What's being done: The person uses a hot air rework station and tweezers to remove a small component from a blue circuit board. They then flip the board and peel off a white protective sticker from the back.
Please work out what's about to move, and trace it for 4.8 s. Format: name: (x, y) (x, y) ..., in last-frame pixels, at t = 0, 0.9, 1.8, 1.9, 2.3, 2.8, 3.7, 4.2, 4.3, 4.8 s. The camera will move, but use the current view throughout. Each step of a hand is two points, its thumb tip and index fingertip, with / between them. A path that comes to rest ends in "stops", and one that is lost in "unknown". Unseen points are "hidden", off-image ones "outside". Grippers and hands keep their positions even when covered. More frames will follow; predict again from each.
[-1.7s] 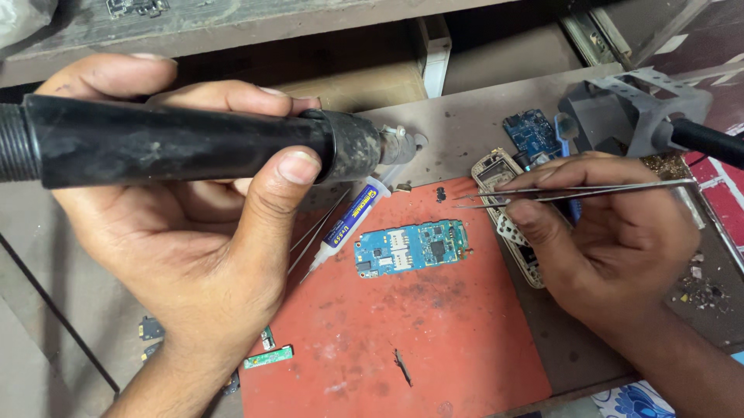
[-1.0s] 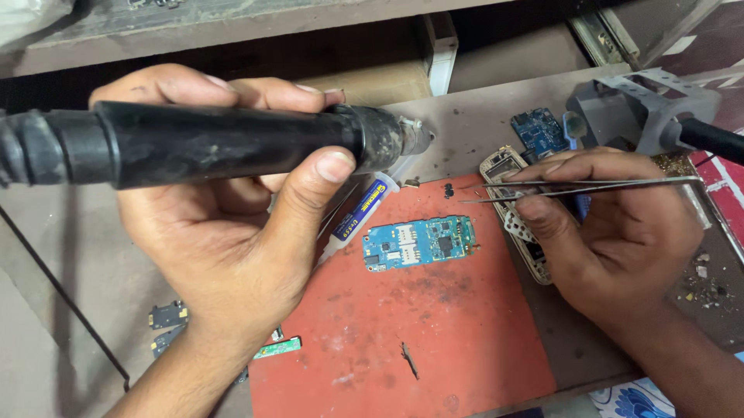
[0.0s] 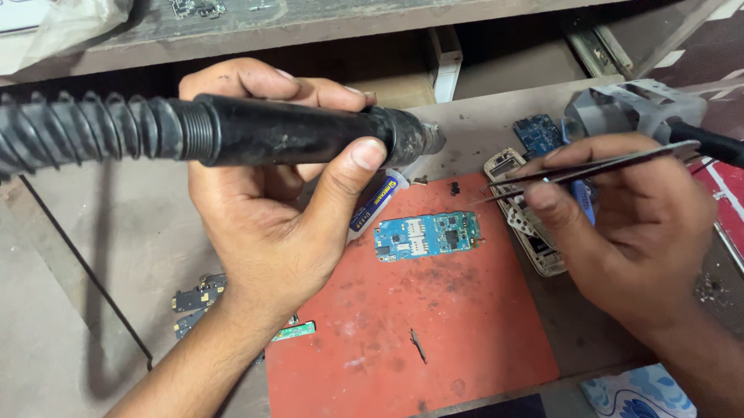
black hot air gun handpiece: (312, 134) (339, 159) (311, 140) (307, 136) (291, 127) (308, 130) (321, 137) (291, 122) (269, 125) (58, 242)
metal tweezers: (587, 172) (610, 162) (545, 190) (541, 190) (540, 199) (539, 200) (554, 192) (573, 182) (563, 192) (207, 393)
left hand: (369, 146)/(284, 99) (403, 163)/(328, 133) (363, 158)/(313, 118) (361, 154)/(307, 112) (353, 133)/(288, 78) (361, 142)/(302, 93) (371, 140)/(312, 103) (370, 135)/(278, 95) (357, 142)/(242, 102) (205, 238)/(19, 243)
right hand: (542, 191)/(559, 157) (574, 171)/(587, 151) (517, 209)/(525, 179) (511, 212)/(517, 184) (512, 216)/(515, 190) (509, 220)/(513, 194) (519, 209)/(530, 177) (550, 200)/(544, 180) (549, 198)/(511, 182) (222, 157)/(193, 236)

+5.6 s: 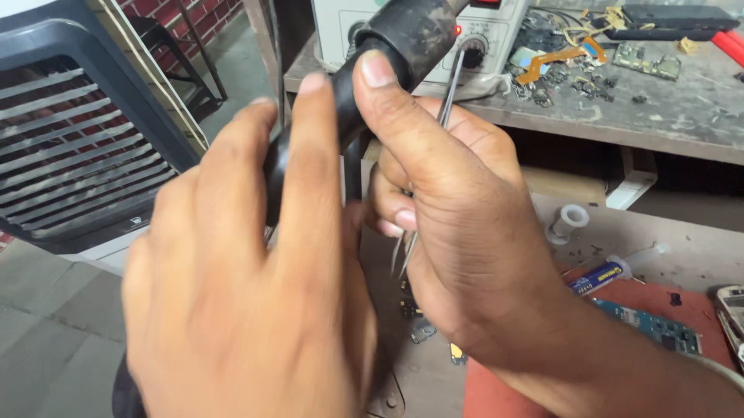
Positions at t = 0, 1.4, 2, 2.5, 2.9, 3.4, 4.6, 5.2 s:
black hot air gun handpiece: (346, 99) outside (192, 24) hidden hidden hidden hidden hidden
metal tweezers: (428, 163) hidden (383, 24) (711, 221) outside outside outside outside
blue phone circuit board with display: (645, 329) (645, 329) (645, 329) (645, 329) (650, 296) (650, 291) (642, 302) (635, 317)
left hand: (331, 206)/(311, 90) (196, 26)/outside (223, 96)/(153, 41) unknown
right hand: (382, 70)/(394, 153) outside (373, 30)/(374, 7) outside/(652, 169) outside outside outside (737, 326)/(743, 302)

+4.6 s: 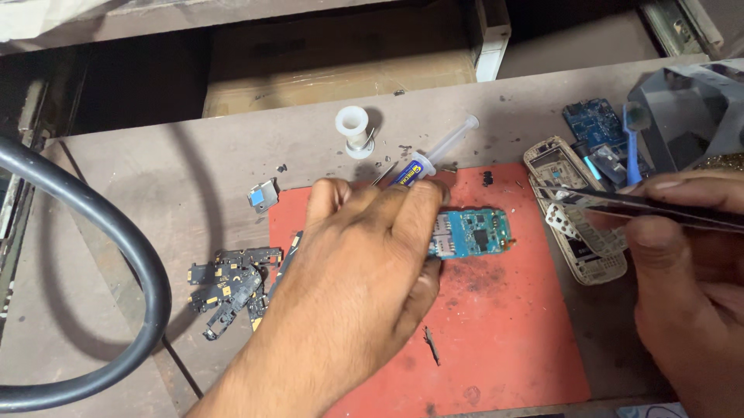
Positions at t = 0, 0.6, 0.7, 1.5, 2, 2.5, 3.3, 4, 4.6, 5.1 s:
metal tweezers: (651, 208) (616, 225) (607, 229) (546, 230) (581, 220) (632, 200) (641, 200) (616, 192) (543, 203) (530, 209)
blue phone circuit board with display: (458, 233) (463, 252) (459, 251) (453, 255) (456, 254) (473, 245) (473, 245) (475, 266) stops
flux syringe with blue label: (414, 172) (414, 172) (399, 184) (432, 192) (432, 192) (437, 175) (375, 167) (405, 128) stops
left hand: (428, 271)/(430, 207) (418, 295)/(417, 236) (411, 295)/(407, 243) (403, 292)/(385, 224) (403, 283)/(386, 226) (448, 264)/(448, 193) (363, 201)/(351, 179) (413, 237)/(457, 189) (407, 219)/(460, 215) (427, 225)/(460, 213)
right hand: (640, 218)/(666, 198) (585, 236)/(594, 203) (571, 243)/(574, 209) (512, 245)/(520, 219) (538, 240)/(562, 205) (622, 203)/(664, 163) (627, 206)/(666, 172) (574, 211)/(596, 169) (520, 220)/(540, 193) (512, 221)/(533, 199)

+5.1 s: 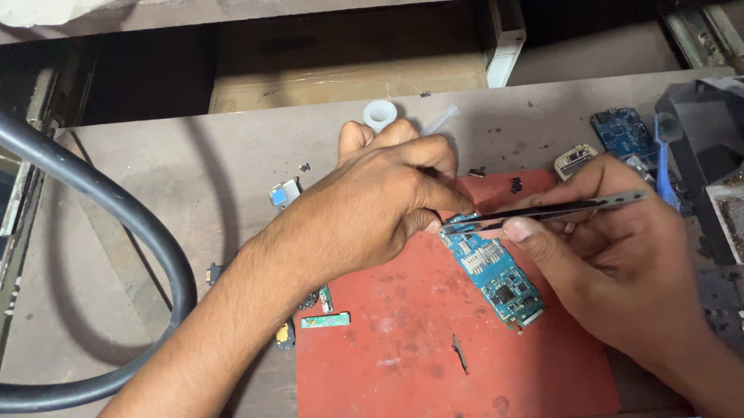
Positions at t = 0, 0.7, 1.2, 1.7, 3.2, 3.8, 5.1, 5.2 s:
metal tweezers: (544, 214) (543, 225) (614, 197) hidden (627, 200) (621, 206) (626, 207) (626, 220)
blue phone circuit board with display: (491, 271) (494, 275) (494, 262) (497, 238) (498, 210) (493, 210) (523, 212) (529, 205)
left hand: (439, 228)/(473, 217) (441, 233)/(476, 220) (437, 236)/(459, 216) (418, 224)/(446, 204) (475, 248)/(485, 180) (476, 250)/(485, 183) (515, 254)/(509, 186) (530, 249)/(522, 182)
right hand: (526, 225)/(547, 203) (519, 237)/(533, 223) (581, 208)/(597, 187) (548, 224)/(530, 182) (587, 210)/(568, 192) (568, 211)/(567, 200) (570, 223)/(554, 207) (542, 235)/(542, 218)

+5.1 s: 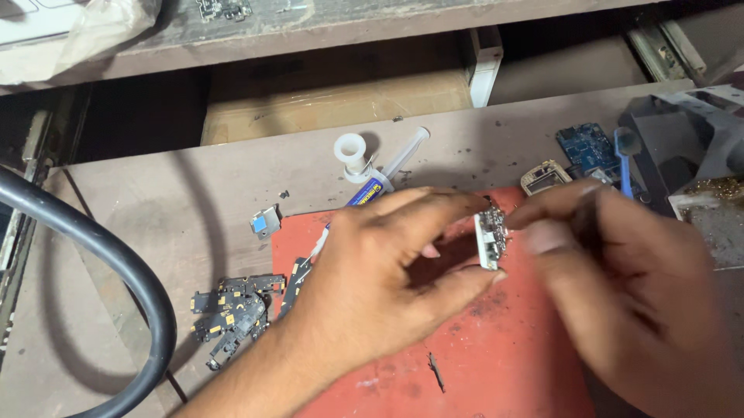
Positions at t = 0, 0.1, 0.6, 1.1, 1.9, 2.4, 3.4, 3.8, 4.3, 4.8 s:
metal tweezers: (591, 226) (591, 238) (683, 213) (674, 214) (647, 206) (695, 195) (594, 275) (590, 275) (574, 300) (607, 269)
blue phone circuit board with display: (491, 236) (498, 228) (522, 219) (530, 206) (492, 220) (481, 224) (472, 228) (473, 228) (471, 225) (476, 228)
left hand: (487, 275)/(478, 209) (500, 270)/(490, 206) (521, 261)/(502, 197) (466, 259)/(452, 200) (463, 261)/(465, 199) (453, 264)/(453, 214) (450, 269)/(432, 244) (450, 268)/(432, 248) (449, 268)/(438, 226) (451, 276)/(446, 213)
right hand: (540, 242)/(525, 226) (514, 254)/(514, 238) (559, 236)/(552, 237) (613, 197)/(584, 219) (598, 203)/(575, 200) (665, 179)/(607, 188) (556, 275)/(553, 245) (548, 278)/(547, 251) (535, 295)/(540, 265) (565, 269)/(569, 234)

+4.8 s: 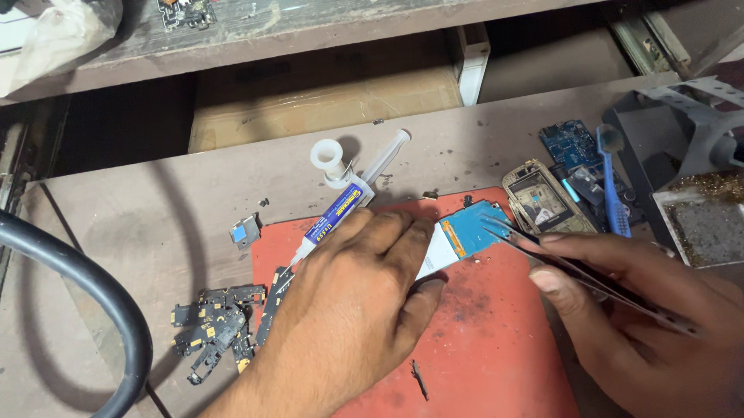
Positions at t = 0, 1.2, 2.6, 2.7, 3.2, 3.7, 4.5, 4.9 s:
metal tweezers: (587, 276) (511, 230) (537, 225) (535, 219) (529, 214) (617, 215) (617, 242) (592, 255)
blue phone circuit board with display: (455, 238) (478, 218) (460, 238) (460, 237) (462, 246) (463, 231) (461, 245) (461, 246)
left hand: (431, 287)/(424, 223) (472, 280)/(450, 240) (450, 286)/(424, 261) (451, 285)/(424, 258) (445, 257)/(455, 179) (421, 243)/(457, 219) (441, 249)/(456, 216) (441, 242)/(450, 215)
right hand: (545, 277)/(548, 241) (477, 283)/(475, 232) (485, 233)/(496, 200) (486, 233)/(498, 199) (493, 246)/(495, 209) (596, 221)/(578, 157) (591, 235)/(588, 231) (565, 244)/(579, 231)

